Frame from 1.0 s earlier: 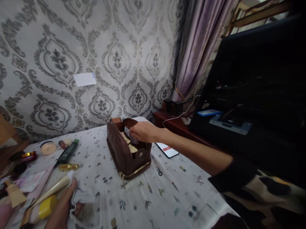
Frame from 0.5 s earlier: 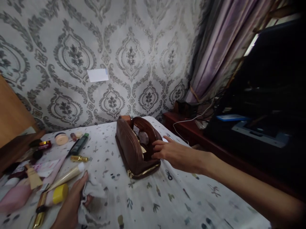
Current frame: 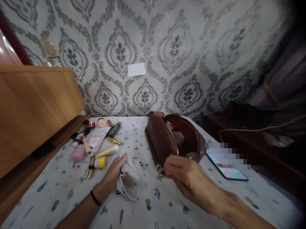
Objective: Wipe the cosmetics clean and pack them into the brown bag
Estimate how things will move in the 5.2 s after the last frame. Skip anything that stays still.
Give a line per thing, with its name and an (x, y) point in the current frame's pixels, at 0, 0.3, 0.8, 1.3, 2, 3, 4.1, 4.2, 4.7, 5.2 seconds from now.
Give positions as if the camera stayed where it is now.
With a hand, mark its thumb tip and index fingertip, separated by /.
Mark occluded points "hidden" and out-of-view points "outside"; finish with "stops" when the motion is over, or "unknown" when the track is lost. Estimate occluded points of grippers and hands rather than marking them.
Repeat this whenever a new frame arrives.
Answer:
white wipe: (128, 179) (124, 180) (121, 172) (121, 170) (70, 144) hidden hidden hidden hidden (120, 146)
left hand: (129, 153)/(126, 165) (128, 155)/(124, 165) (125, 155)/(119, 165) (126, 156)/(119, 166) (64, 135)/(66, 135) (79, 134)/(77, 131) (88, 125)/(84, 124) (92, 127)/(89, 125) (101, 130)/(100, 129) (117, 148)/(117, 142)
right hand: (162, 171)/(166, 186) (130, 177)/(131, 180) (124, 175)/(126, 183) (123, 176)/(127, 184) (125, 177)/(126, 183) (127, 178)/(128, 184) (126, 176)/(125, 182) (126, 177)/(125, 182) (123, 169)/(124, 173) (126, 150)/(122, 151)

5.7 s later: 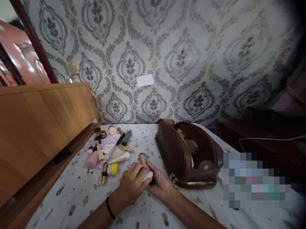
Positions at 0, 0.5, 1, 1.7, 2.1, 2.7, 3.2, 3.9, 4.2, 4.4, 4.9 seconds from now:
white wipe: (148, 176) (147, 179) (135, 182) (139, 191) (129, 178) (136, 190) (138, 190) (148, 186) (145, 185) (144, 183) (124, 174)
foundation bottle with black cap: (144, 162) (148, 179) (144, 183) (145, 182) (143, 181) (147, 183) (148, 173) (146, 174) (147, 175) (148, 175) (149, 176)
left hand: (150, 177)/(149, 173) (150, 178)/(145, 159) (135, 159)/(136, 164) (144, 170)/(143, 161) (132, 156)/(132, 155) (142, 166)/(142, 168) (140, 165)/(142, 167) (146, 170)/(143, 158) (143, 167)/(143, 168) (142, 164)/(138, 173) (128, 151)/(127, 152)
right hand: (143, 160)/(141, 164) (148, 163)/(136, 170) (145, 170)/(135, 178) (141, 195)/(138, 170) (143, 191)/(142, 173) (144, 189)/(143, 174) (147, 178)/(147, 171) (149, 173)/(147, 173) (145, 190)/(141, 180) (141, 195)/(138, 180) (145, 181)/(142, 173)

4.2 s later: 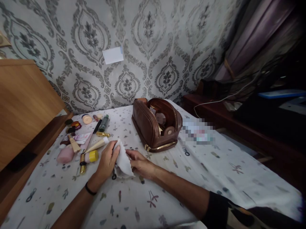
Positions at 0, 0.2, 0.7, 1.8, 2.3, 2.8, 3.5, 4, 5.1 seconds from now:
white wipe: (123, 160) (122, 159) (102, 157) (108, 163) (112, 165) (113, 166) (113, 163) hidden (110, 160)
foundation bottle with black cap: (124, 151) (125, 151) (126, 152) (126, 150) (127, 150) (125, 150) (128, 146) (132, 144) (121, 157)
left hand: (119, 146)/(120, 146) (118, 144)/(116, 152) (103, 135)/(104, 136) (112, 140)/(113, 139) (115, 142)/(115, 137) (118, 144)/(117, 138) (111, 139)/(114, 137) (127, 166)/(127, 155) (106, 137)/(112, 142)
right hand: (122, 165)/(119, 157) (120, 169)/(116, 159) (122, 157)/(120, 151) (124, 154)/(128, 149) (123, 156)/(127, 150) (125, 157)/(127, 151) (129, 145)/(128, 142) (133, 140)/(131, 141) (122, 157)/(117, 153)

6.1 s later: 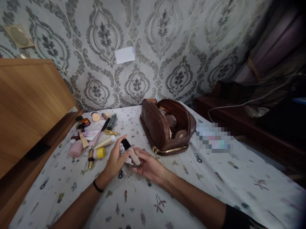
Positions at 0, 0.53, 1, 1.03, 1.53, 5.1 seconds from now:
white wipe: (124, 156) (118, 163) (127, 160) (128, 159) (131, 159) (128, 160)
foundation bottle with black cap: (131, 153) (129, 161) (131, 153) (131, 153) (135, 146) hidden
left hand: (128, 148)/(126, 136) (116, 140)/(121, 149) (127, 147)/(127, 139) (129, 148)/(127, 139) (138, 158)/(134, 140) (137, 157)/(139, 155)
right hand: (135, 151)/(132, 149) (130, 158)/(128, 158) (134, 151)/(132, 152) (134, 150)/(132, 152) (137, 147)/(137, 143) (181, 116)/(174, 121)

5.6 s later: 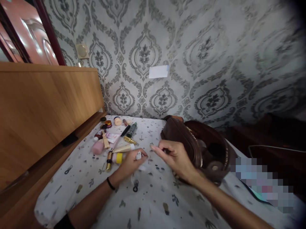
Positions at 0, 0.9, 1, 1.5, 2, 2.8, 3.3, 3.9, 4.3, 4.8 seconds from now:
white wipe: (139, 159) (138, 137) (141, 139) (146, 171) (145, 175) (144, 170) (141, 166) (140, 167) (140, 169) (140, 166)
gold cosmetic tube: (130, 141) (141, 138) (153, 147) (157, 173) (155, 176) (156, 170) (156, 167) stops
left hand: (146, 156)/(147, 157) (144, 138)/(141, 138) (150, 139)/(146, 139) (154, 162)/(150, 164) (151, 157)/(144, 168) (150, 155)/(143, 164) (150, 157)/(149, 161) (146, 150)/(143, 165) (147, 152)/(144, 165) (152, 159)/(151, 159)
right hand: (152, 145)/(161, 157) (152, 161)/(149, 159) (151, 162)/(153, 152) (159, 174)/(157, 180) (149, 181)/(155, 178) (153, 173)/(159, 174) (161, 166)/(161, 169) (158, 171)/(162, 168) (158, 171)/(163, 168) (162, 166)/(162, 168)

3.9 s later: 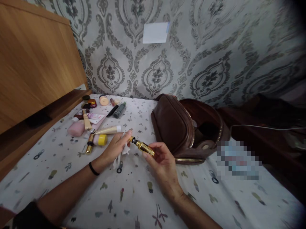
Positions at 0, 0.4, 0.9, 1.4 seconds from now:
left hand: (131, 130)/(128, 146) (133, 131)/(129, 146) (138, 140)/(138, 139) (137, 137)/(133, 141)
right hand: (143, 151)/(149, 148) (144, 151)/(149, 148) (148, 146)/(149, 148) (148, 147)/(148, 148)

